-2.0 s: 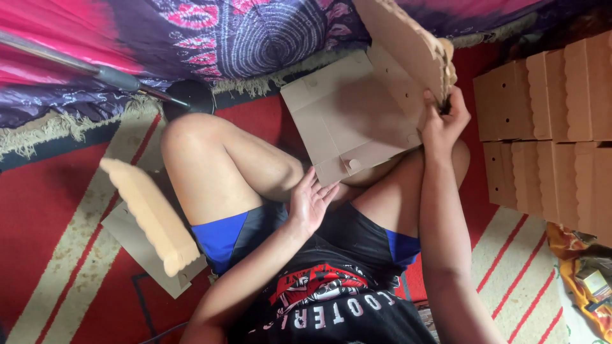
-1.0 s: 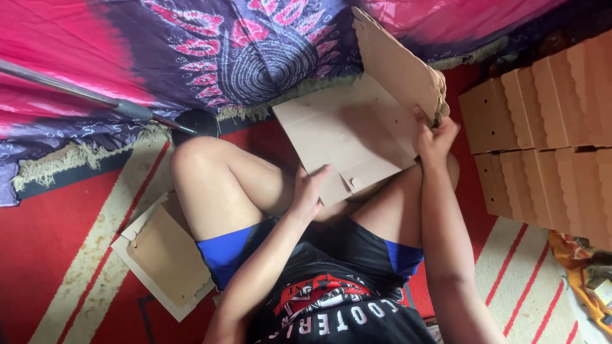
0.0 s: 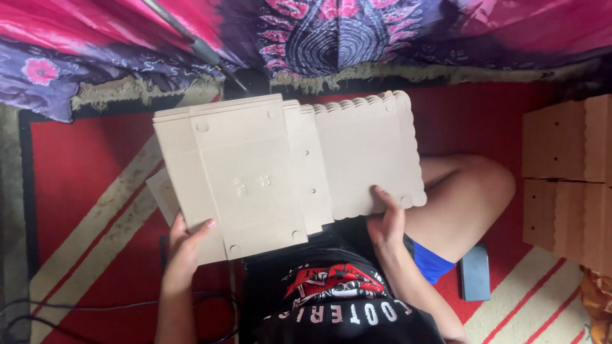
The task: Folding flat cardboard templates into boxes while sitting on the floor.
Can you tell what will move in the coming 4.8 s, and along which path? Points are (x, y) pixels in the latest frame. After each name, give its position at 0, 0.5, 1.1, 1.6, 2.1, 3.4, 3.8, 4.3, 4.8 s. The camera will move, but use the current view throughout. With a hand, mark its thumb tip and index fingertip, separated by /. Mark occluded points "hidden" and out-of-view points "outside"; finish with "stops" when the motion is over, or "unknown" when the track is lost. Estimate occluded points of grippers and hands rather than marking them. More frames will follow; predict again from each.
stack of flat cardboard templates: (292, 172) (297, 175) (300, 170) (300, 174) (306, 182) (349, 171) (373, 144) (357, 152) (350, 162)
left hand: (215, 222)/(202, 203) (214, 216)/(201, 201) (219, 190)/(212, 174) (217, 198)/(210, 181) (195, 229)/(209, 222) (274, 181)/(241, 163) (264, 186)/(234, 165) (250, 196)/(218, 178) (277, 186)/(245, 166)
right hand: (381, 189)/(382, 185) (443, 196)/(436, 161) (400, 178)/(407, 163) (402, 182)/(408, 165) (402, 183)/(413, 172) (447, 197)/(469, 184) (489, 212)/(512, 203) (474, 211)/(495, 202) (438, 197)/(457, 194)

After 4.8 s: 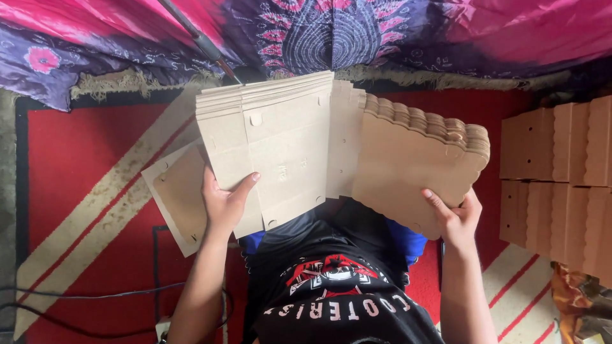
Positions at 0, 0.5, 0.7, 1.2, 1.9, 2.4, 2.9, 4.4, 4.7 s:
stack of flat cardboard templates: (337, 158) (336, 164) (337, 161) (333, 170) (323, 187) (312, 248) stops
single cardboard box template: (180, 196) (180, 196) (180, 196) (180, 196) (180, 196) (180, 196) (167, 196) (326, 189) (340, 200)
left hand: (266, 177)/(235, 157) (258, 168)/(240, 152) (258, 164)/(242, 149) (252, 167)/(217, 157) (230, 182)/(211, 173) (212, 196)/(205, 182) (200, 174)/(179, 163) (339, 231)/(341, 233) (334, 244)/(340, 240)
right hand: (418, 191)/(434, 189) (413, 178)/(426, 166) (407, 166)/(436, 153) (425, 177)/(436, 161) (423, 189)/(454, 165) (363, 201)/(363, 172) (365, 203)/(365, 174) (408, 196)/(401, 155) (403, 186)/(423, 161)

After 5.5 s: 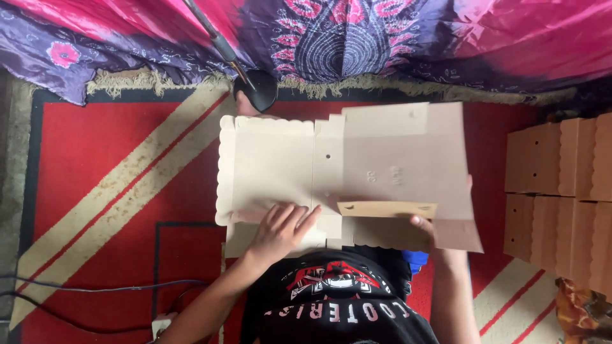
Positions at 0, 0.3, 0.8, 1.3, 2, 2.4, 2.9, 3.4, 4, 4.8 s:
single cardboard box template: (339, 174) (330, 173) (339, 172) (340, 172) (331, 165) (331, 162) (332, 155) (321, 152) (333, 152) (323, 160)
left hand: (308, 213)/(317, 207) (301, 210)/(308, 202) (309, 213)/(313, 208) (308, 215)/(314, 208) (302, 211)/(307, 206) (303, 211)/(309, 204) (302, 203)/(308, 193) (299, 194)/(299, 190) (338, 190)/(334, 191) (342, 189)/(342, 167)
right hand: (418, 217)/(453, 191) (462, 222)/(508, 187) (365, 243)/(366, 203) (380, 227)/(373, 211) (382, 200)/(395, 170) (381, 200)/(398, 170) (391, 191)/(394, 165) (388, 198)/(381, 175) (400, 186)/(404, 160) (386, 181)/(387, 164)

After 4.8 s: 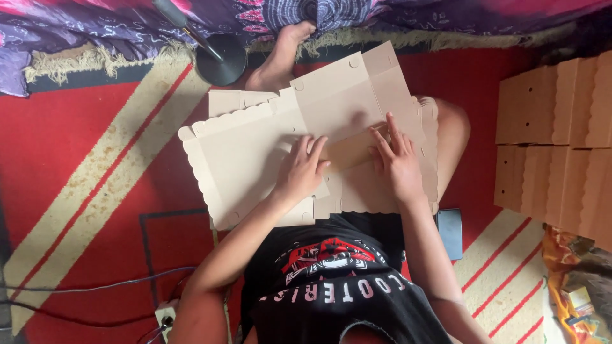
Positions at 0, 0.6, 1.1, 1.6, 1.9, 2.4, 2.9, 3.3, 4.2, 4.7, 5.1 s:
single cardboard box template: (301, 134) (280, 140) (267, 142) (267, 149) (266, 149) (253, 170) (262, 150) (272, 140) stops
left hand: (327, 161)/(325, 138) (330, 161)/(326, 135) (305, 173)/(308, 148) (313, 155)/(321, 131) (316, 151)/(319, 129) (297, 168)/(299, 145) (308, 149)/(309, 126) (316, 136)/(320, 114) (320, 138)/(326, 119) (320, 139)/(324, 125) (320, 140)/(326, 125)
right hand: (372, 147)/(371, 129) (360, 155)/(358, 141) (341, 176)/(337, 147) (344, 175)/(329, 141) (334, 147)/(322, 122) (317, 165)/(307, 146) (319, 148)/(313, 130) (328, 134)/(325, 115) (329, 129)/(328, 112) (327, 123)/(330, 102) (327, 125)/(328, 106)

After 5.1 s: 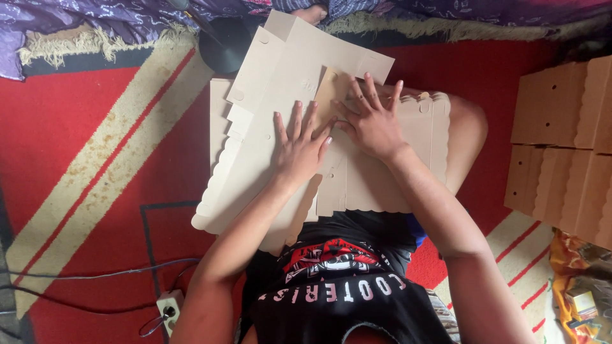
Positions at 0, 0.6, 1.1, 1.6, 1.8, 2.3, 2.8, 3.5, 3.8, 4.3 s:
left hand: (328, 139)/(335, 123) (331, 140)/(333, 128) (329, 143)/(326, 144) (333, 145)/(324, 144) (334, 145)/(332, 136) (333, 143)/(328, 144) (333, 145)/(322, 150) (324, 138)/(323, 113) (321, 134)/(325, 115) (324, 132)/(328, 118)
right hand: (336, 124)/(337, 103) (338, 121)/(344, 100) (337, 126)/(338, 117) (345, 115)/(345, 103) (341, 120)/(341, 110) (343, 116)/(346, 102) (344, 116)/(346, 96) (343, 116)/(347, 90) (342, 116)/(347, 91) (347, 112)/(345, 79)

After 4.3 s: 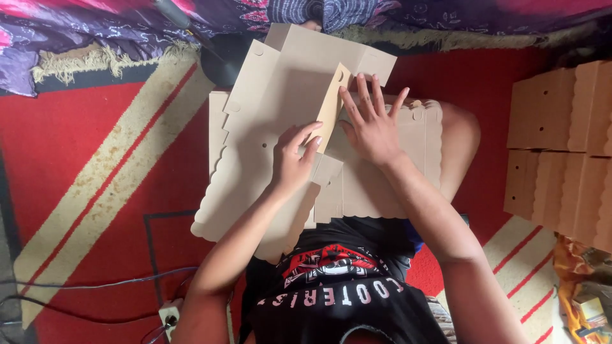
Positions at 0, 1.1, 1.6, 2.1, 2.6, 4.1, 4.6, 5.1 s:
single cardboard box template: (285, 148) (311, 140) (322, 143) (316, 151) (279, 161) (272, 162) (274, 160) (284, 168)
left hand: (321, 139)/(324, 125) (323, 146)/(317, 125) (295, 135)/(291, 122) (297, 140)/(293, 126) (331, 166)/(328, 152) (321, 175)/(337, 149) (351, 163)/(353, 133) (362, 189)/(354, 150)
right hand: (344, 120)/(340, 88) (372, 107)/(353, 100) (388, 103)/(372, 91) (370, 108)/(366, 103) (341, 142)/(336, 137) (357, 128)/(379, 75) (351, 126)/(356, 88) (368, 103)/(365, 113)

